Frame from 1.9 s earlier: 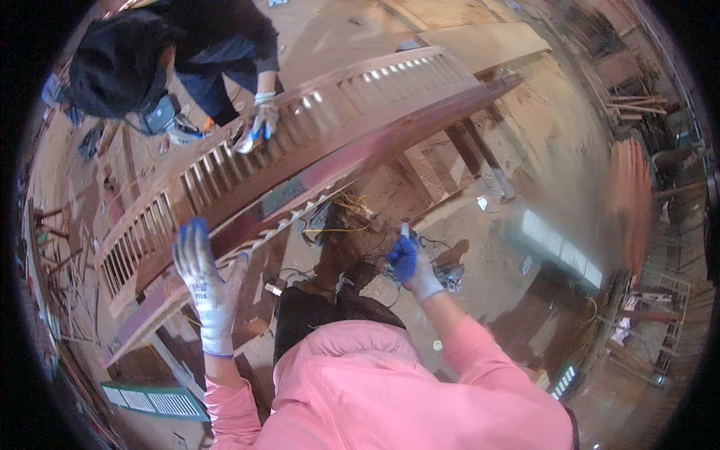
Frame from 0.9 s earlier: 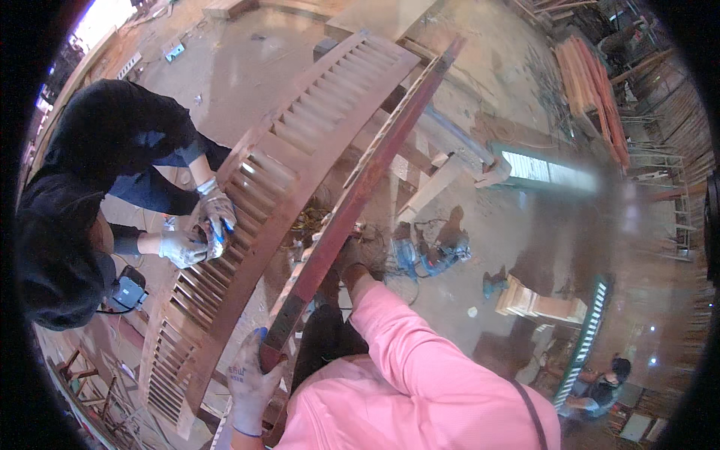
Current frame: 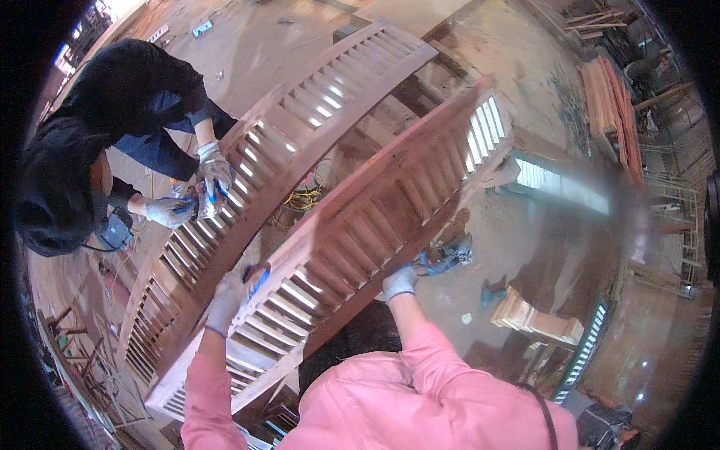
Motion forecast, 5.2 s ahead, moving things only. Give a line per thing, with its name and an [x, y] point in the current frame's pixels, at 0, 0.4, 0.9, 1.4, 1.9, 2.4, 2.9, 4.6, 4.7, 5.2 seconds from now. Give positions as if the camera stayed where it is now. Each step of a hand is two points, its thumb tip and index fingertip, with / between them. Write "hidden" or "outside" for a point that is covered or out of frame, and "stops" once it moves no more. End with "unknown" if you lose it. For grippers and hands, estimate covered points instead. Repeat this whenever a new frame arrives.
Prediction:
long wooden louvered shutter: [351, 245] [349, 252] [299, 303] [336, 262] [209, 422] stops
small metal putty knife: hidden hidden hidden [449, 245] [420, 206] [282, 326] [204, 397] [180, 384] [179, 384] [178, 397]
left hand: [260, 273]/[250, 269] [266, 254]/[263, 256] [279, 268]/[275, 261] [257, 295]/[240, 280] [279, 355]/[253, 354] [303, 367]/[273, 366] [246, 440]/[240, 443] unknown
right hand: [408, 260]/[400, 249] [409, 260]/[409, 248] [429, 242]/[414, 239] [444, 248]/[438, 248] [429, 216]/[421, 204] [292, 324]/[288, 322] [207, 399]/[204, 394] [175, 383]/[178, 381] [175, 383]/[178, 380] [178, 396]/[176, 391]

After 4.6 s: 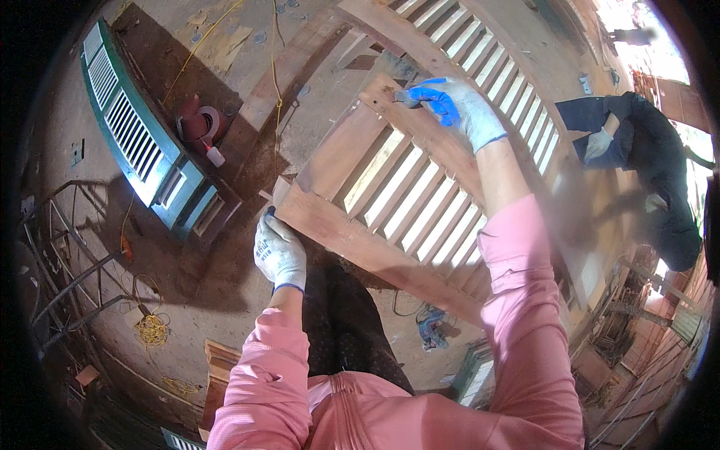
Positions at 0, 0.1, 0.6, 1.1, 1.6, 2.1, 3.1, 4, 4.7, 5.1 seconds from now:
small metal putty knife: [405, 97] [407, 97] [398, 92] [402, 80] [392, 92] [397, 101] [413, 90] [388, 92] [394, 85] [394, 85]
right hand: [413, 89]/[411, 96] [414, 91]/[414, 97] [414, 103]/[414, 94] [423, 104]/[417, 81] [414, 113]/[405, 97] [418, 124]/[410, 111] [427, 98]/[430, 89] [407, 119]/[396, 101] [412, 103]/[404, 91] [417, 98]/[402, 86]

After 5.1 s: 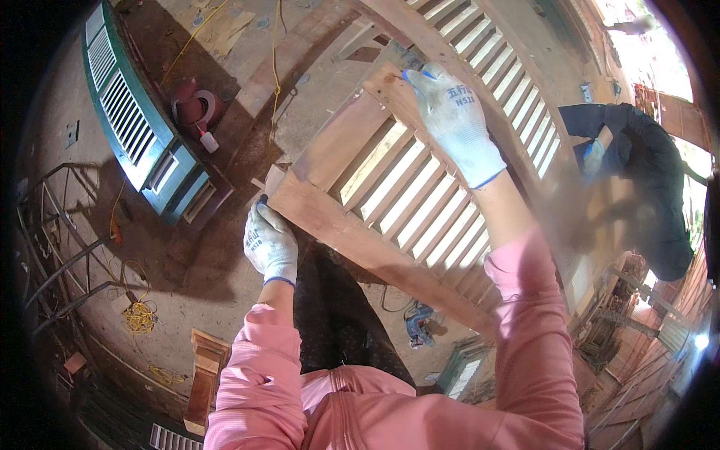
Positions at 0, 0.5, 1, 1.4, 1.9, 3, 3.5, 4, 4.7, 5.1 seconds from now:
small metal putty knife: [399, 77] [391, 80] [395, 86] [399, 77] [392, 78] [398, 90] [385, 96] [395, 99] [388, 89] [385, 98]
right hand: [422, 91]/[407, 78] [417, 104]/[402, 82] [423, 101]/[408, 88] [420, 86]/[409, 76] [413, 91]/[401, 78] [422, 100]/[409, 85] [406, 128]/[394, 106] [421, 122]/[409, 105] [417, 103]/[401, 93] [415, 119]/[393, 103]

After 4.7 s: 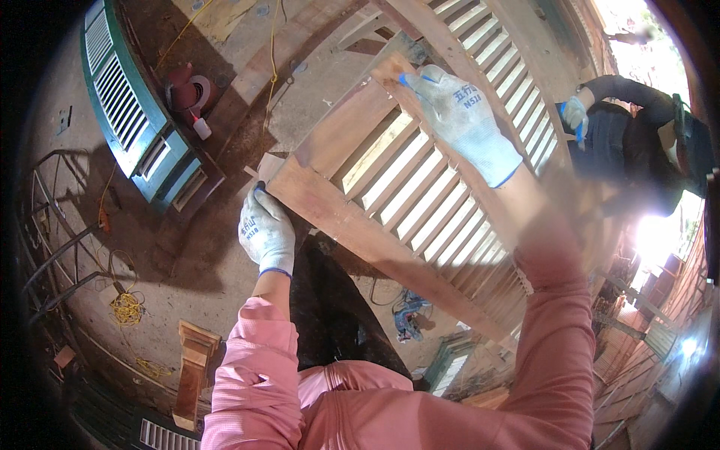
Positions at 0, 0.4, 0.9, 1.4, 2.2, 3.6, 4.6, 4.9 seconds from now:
small metal putty knife: [396, 79] [391, 88] [401, 88] [412, 89] [397, 89] [375, 87] [387, 112] [394, 107]
right hand: [424, 95]/[408, 84] [420, 111]/[398, 94] [427, 114]/[411, 94] [437, 112]/[421, 92] [417, 109]/[407, 97] [392, 109]/[393, 97] [395, 142]/[392, 128] [402, 138]/[401, 125]

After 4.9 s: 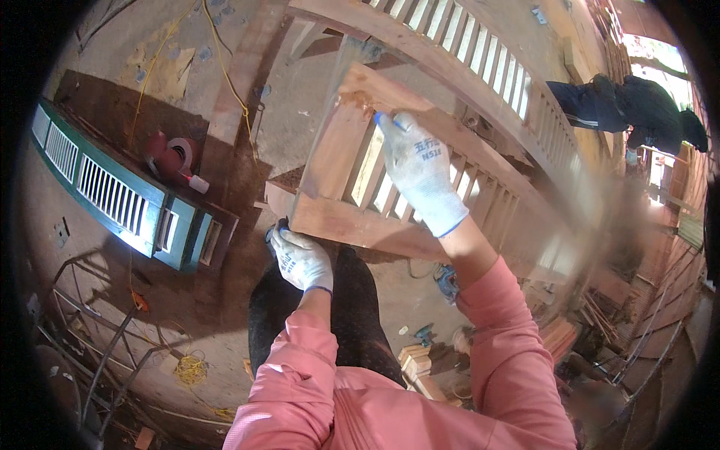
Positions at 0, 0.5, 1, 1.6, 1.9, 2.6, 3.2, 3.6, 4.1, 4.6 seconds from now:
small metal putty knife: [372, 112] [369, 110] [357, 123] [373, 97] [355, 115] [360, 96] [352, 108] [347, 107] [364, 119] [395, 104]
right hand: [390, 139]/[384, 126] [385, 140]/[374, 126] [376, 147]/[374, 129] [386, 117]/[384, 107] [379, 127]/[370, 115] [377, 125]/[374, 113] [370, 135]/[360, 120] [369, 129]/[358, 119] [383, 154]/[370, 130] [406, 125]/[399, 107]

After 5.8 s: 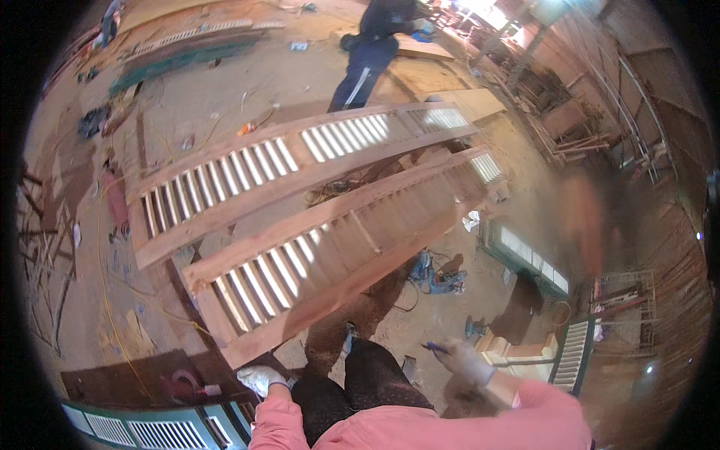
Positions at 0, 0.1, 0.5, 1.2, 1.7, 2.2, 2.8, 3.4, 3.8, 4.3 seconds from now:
small metal putty knife: [426, 345] [435, 355] [461, 302] [489, 214] [508, 141] [474, 113] [467, 143] [475, 157] [471, 154] [477, 143]
left hand: [244, 374]/[242, 376] [237, 369]/[236, 370] [222, 381]/[224, 381] [311, 287]/[292, 276] [355, 222]/[336, 207] [408, 199]/[383, 189] [432, 124]/[417, 117] [447, 71]/[437, 71] [436, 66]/[419, 69] [440, 93]/[417, 73]
right hand: [435, 354]/[433, 346] [443, 361]/[445, 359] [465, 308]/[460, 308] [494, 217]/[487, 213] [515, 148]/[509, 144] [480, 117]/[474, 114] [470, 145]/[470, 148] [478, 158]/[477, 160] [474, 157]/[473, 158] [481, 144]/[476, 144]

